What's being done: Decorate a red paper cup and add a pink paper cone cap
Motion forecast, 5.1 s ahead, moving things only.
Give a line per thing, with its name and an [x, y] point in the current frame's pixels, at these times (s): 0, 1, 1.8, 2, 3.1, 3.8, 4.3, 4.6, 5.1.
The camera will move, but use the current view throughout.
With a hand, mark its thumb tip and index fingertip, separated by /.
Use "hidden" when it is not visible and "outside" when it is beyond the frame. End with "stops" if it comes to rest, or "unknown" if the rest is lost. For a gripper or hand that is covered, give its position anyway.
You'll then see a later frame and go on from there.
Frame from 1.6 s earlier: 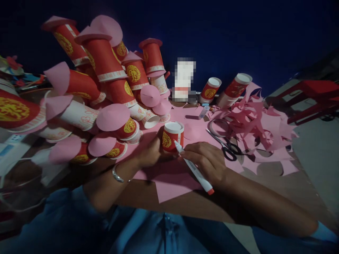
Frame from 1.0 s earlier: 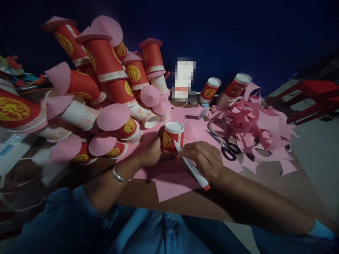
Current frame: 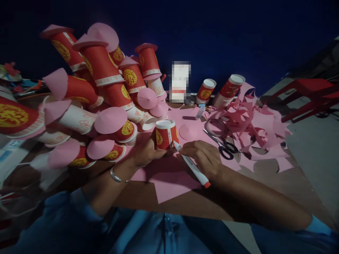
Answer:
white marker with red end: [192, 166] [196, 166] [188, 168] [189, 167] [194, 159] [196, 167] [195, 164] [195, 163] [193, 166]
left hand: [174, 153]/[172, 132] [172, 154]/[172, 132] [178, 154]/[170, 130] [179, 155]/[171, 131] [173, 156]/[172, 131] [176, 156]/[174, 133] stops

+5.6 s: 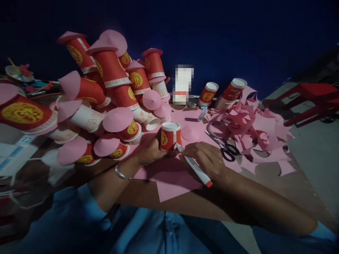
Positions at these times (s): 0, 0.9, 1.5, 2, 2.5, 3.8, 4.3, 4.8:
white marker with red end: [194, 166] [197, 136] [197, 133] [202, 148] [196, 162] [194, 159] [196, 157] [194, 159]
left hand: [179, 155]/[176, 134] [168, 153]/[179, 129] [173, 151]/[180, 129] [173, 148]/[174, 133] [180, 152]/[177, 135] [180, 154]/[179, 141] [178, 154]/[179, 136] [174, 150]/[176, 136]
right hand: [183, 157]/[181, 157] [180, 153]/[186, 124] [180, 150]/[188, 119] [181, 152]/[185, 130] [184, 156]/[183, 152] [187, 153]/[182, 149] [187, 150]/[184, 147] [187, 154]/[182, 152]

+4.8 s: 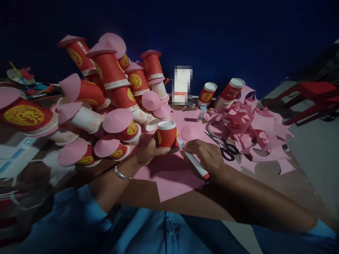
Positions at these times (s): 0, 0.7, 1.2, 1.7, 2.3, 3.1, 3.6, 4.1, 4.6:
white marker with red end: [193, 159] [186, 167] [184, 166] [184, 167] [186, 165] [190, 161] [193, 161] [185, 167] [188, 164]
left hand: [173, 150]/[176, 136] [181, 153]/[174, 135] [181, 153]/[174, 135] [180, 152]/[172, 137] [175, 150]/[176, 140] [174, 149]/[174, 136] [173, 149]/[174, 135] [180, 153]/[173, 136] unknown
right hand: [186, 154]/[181, 152] [183, 161]/[177, 159] [182, 159]/[177, 158] [181, 160]/[176, 159] [183, 158]/[178, 156] [187, 153]/[179, 152] [187, 154]/[182, 153] [183, 160]/[177, 158] [183, 158]/[179, 156]

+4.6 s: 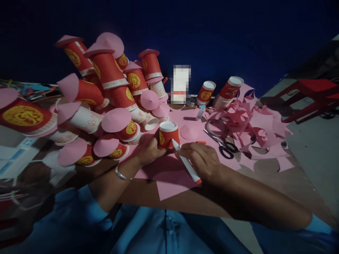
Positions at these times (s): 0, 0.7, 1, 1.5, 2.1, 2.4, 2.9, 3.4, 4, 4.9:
white marker with red end: [186, 162] [191, 155] [191, 155] [190, 162] [189, 161] [188, 162] [189, 163] [198, 138] [190, 140] [192, 134]
right hand: [182, 156]/[178, 155] [187, 151]/[180, 148] [186, 151]/[181, 148] [186, 155]/[178, 153] [186, 154]/[179, 152] [185, 155]/[177, 154] [183, 156]/[179, 156] [180, 146]/[182, 130] [174, 156]/[178, 131] [175, 154]/[182, 123]

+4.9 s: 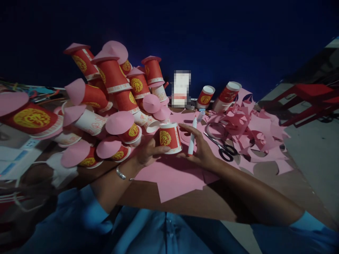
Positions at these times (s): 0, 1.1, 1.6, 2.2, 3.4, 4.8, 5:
red paper cup with yellow emblem: [170, 138] [170, 138] [175, 143] stops
white marker with red end: [192, 137] [194, 132] [197, 142] [201, 146] [206, 143] stops
left hand: [171, 149]/[174, 130] [179, 150]/[171, 127] [181, 156]/[174, 133] stops
right hand: [176, 156]/[183, 126] [193, 138]/[184, 126] [200, 145]/[189, 138] [205, 151]/[195, 142] [209, 146]/[202, 140] stops

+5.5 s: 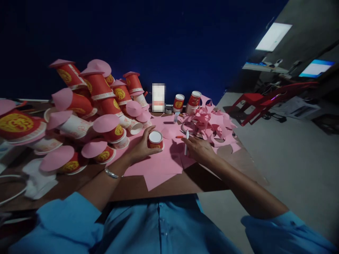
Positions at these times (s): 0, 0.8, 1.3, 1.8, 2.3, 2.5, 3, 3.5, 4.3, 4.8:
white marker with red end: [186, 143] [181, 137] [188, 133] [183, 137] [184, 140] [182, 140] [182, 140] [182, 139] [166, 147] [169, 147]
small red marker cap: [180, 137] hidden hidden hidden hidden hidden hidden hidden [173, 147] [186, 134]
left hand: [162, 149]/[155, 127] [157, 145]/[150, 124] [156, 143]/[154, 135] [155, 142]/[156, 139] [156, 142]/[157, 140] [155, 142]/[157, 140] [155, 141]/[156, 139] [156, 144]/[159, 144] [165, 153]/[166, 152] [163, 152]/[163, 153]
right hand: [189, 148]/[181, 139] [183, 139]/[180, 138] [179, 137]/[181, 134] [185, 142]/[182, 139] [187, 145]/[179, 134] [185, 139]/[181, 133] [185, 141]/[185, 136] [183, 138]/[182, 135] [167, 148]/[168, 146] [182, 134]/[184, 132]

